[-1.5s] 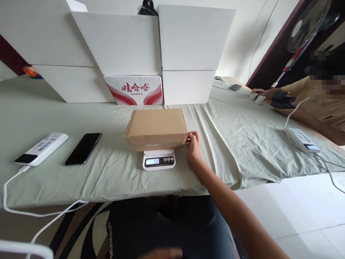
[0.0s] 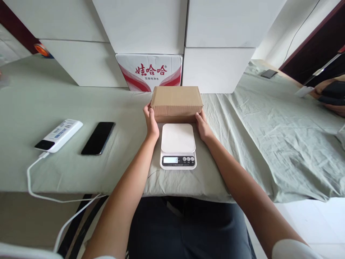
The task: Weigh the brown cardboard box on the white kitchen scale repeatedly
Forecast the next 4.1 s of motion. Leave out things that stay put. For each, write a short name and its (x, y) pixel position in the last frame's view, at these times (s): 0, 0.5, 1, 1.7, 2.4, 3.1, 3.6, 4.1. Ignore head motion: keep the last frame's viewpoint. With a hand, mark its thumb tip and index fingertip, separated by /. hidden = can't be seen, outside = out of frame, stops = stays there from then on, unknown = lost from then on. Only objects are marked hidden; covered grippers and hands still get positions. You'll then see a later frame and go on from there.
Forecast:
brown cardboard box: (176, 104) (176, 104) (176, 104) (176, 104) (177, 104) (180, 103) (183, 97) (174, 113)
left hand: (147, 106)/(151, 102) (138, 107)/(137, 100) (132, 109)/(130, 103) (143, 108)/(143, 110) (147, 107)/(157, 103) (167, 114)/(160, 104) (163, 109)/(159, 101) (134, 100)/(135, 115)
right hand: (195, 112)/(192, 104) (200, 112)/(202, 102) (208, 112)/(208, 102) (203, 112)/(198, 103) (192, 115)/(193, 107) (193, 116)/(195, 109) (201, 113)/(202, 104) (213, 110)/(206, 115)

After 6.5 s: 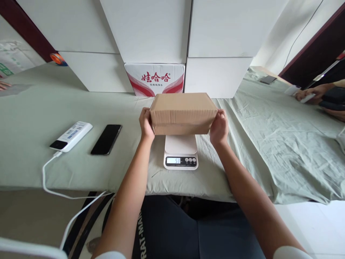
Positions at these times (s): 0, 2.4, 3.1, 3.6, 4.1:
brown cardboard box: (183, 113) (181, 109) (190, 114) (185, 122) (186, 121)
left hand: (147, 104)/(150, 115) (152, 109)/(162, 109) (144, 113)/(155, 115) (151, 106)/(149, 119) (127, 109)/(131, 119)

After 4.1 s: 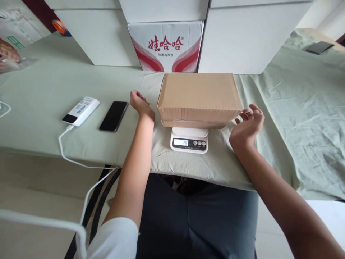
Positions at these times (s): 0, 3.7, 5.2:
left hand: (132, 83)/(137, 96) (152, 119)/(168, 112) (120, 114)/(133, 100)
right hand: (256, 111)/(250, 107) (236, 128)/(228, 110) (242, 120)/(244, 122)

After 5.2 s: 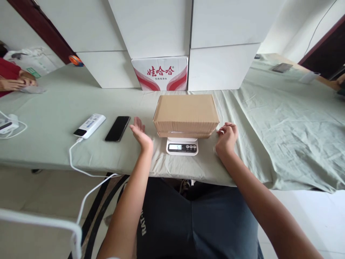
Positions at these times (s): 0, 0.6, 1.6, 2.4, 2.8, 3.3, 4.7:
left hand: (124, 126)/(135, 114) (124, 126)/(135, 115) (128, 125)/(138, 116) (129, 124)/(140, 116) stops

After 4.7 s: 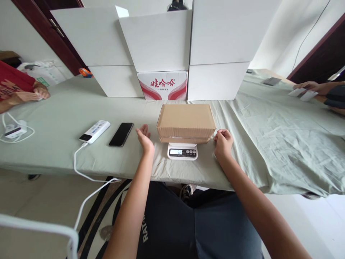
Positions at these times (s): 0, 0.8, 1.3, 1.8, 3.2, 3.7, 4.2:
left hand: (134, 128)/(146, 123) (134, 129)/(146, 124) (136, 129)/(147, 124) (136, 126)/(148, 123) (148, 117)/(155, 113) (149, 125)/(160, 129) (152, 124)/(162, 129)
right hand: (216, 134)/(218, 134) (216, 134)/(217, 133) (216, 135)/(217, 132) (212, 133)/(214, 132) (216, 128)/(212, 130) (212, 127)/(210, 132) (213, 128)/(210, 132)

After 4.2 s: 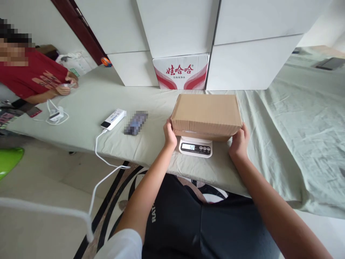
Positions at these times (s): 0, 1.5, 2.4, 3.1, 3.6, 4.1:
brown cardboard box: (206, 117) (202, 101) (201, 101) (202, 102) (202, 96) (208, 108)
left hand: (166, 116)/(175, 121) (177, 100)/(179, 110) (177, 102)/(179, 111) (175, 102)/(180, 105) (172, 97)/(180, 103) (160, 111)/(173, 112)
right hand: (235, 124)/(230, 128) (228, 105)/(219, 99) (226, 106)/(220, 103) (227, 110)/(229, 112) (226, 105)/(221, 98) (237, 128)/(237, 108)

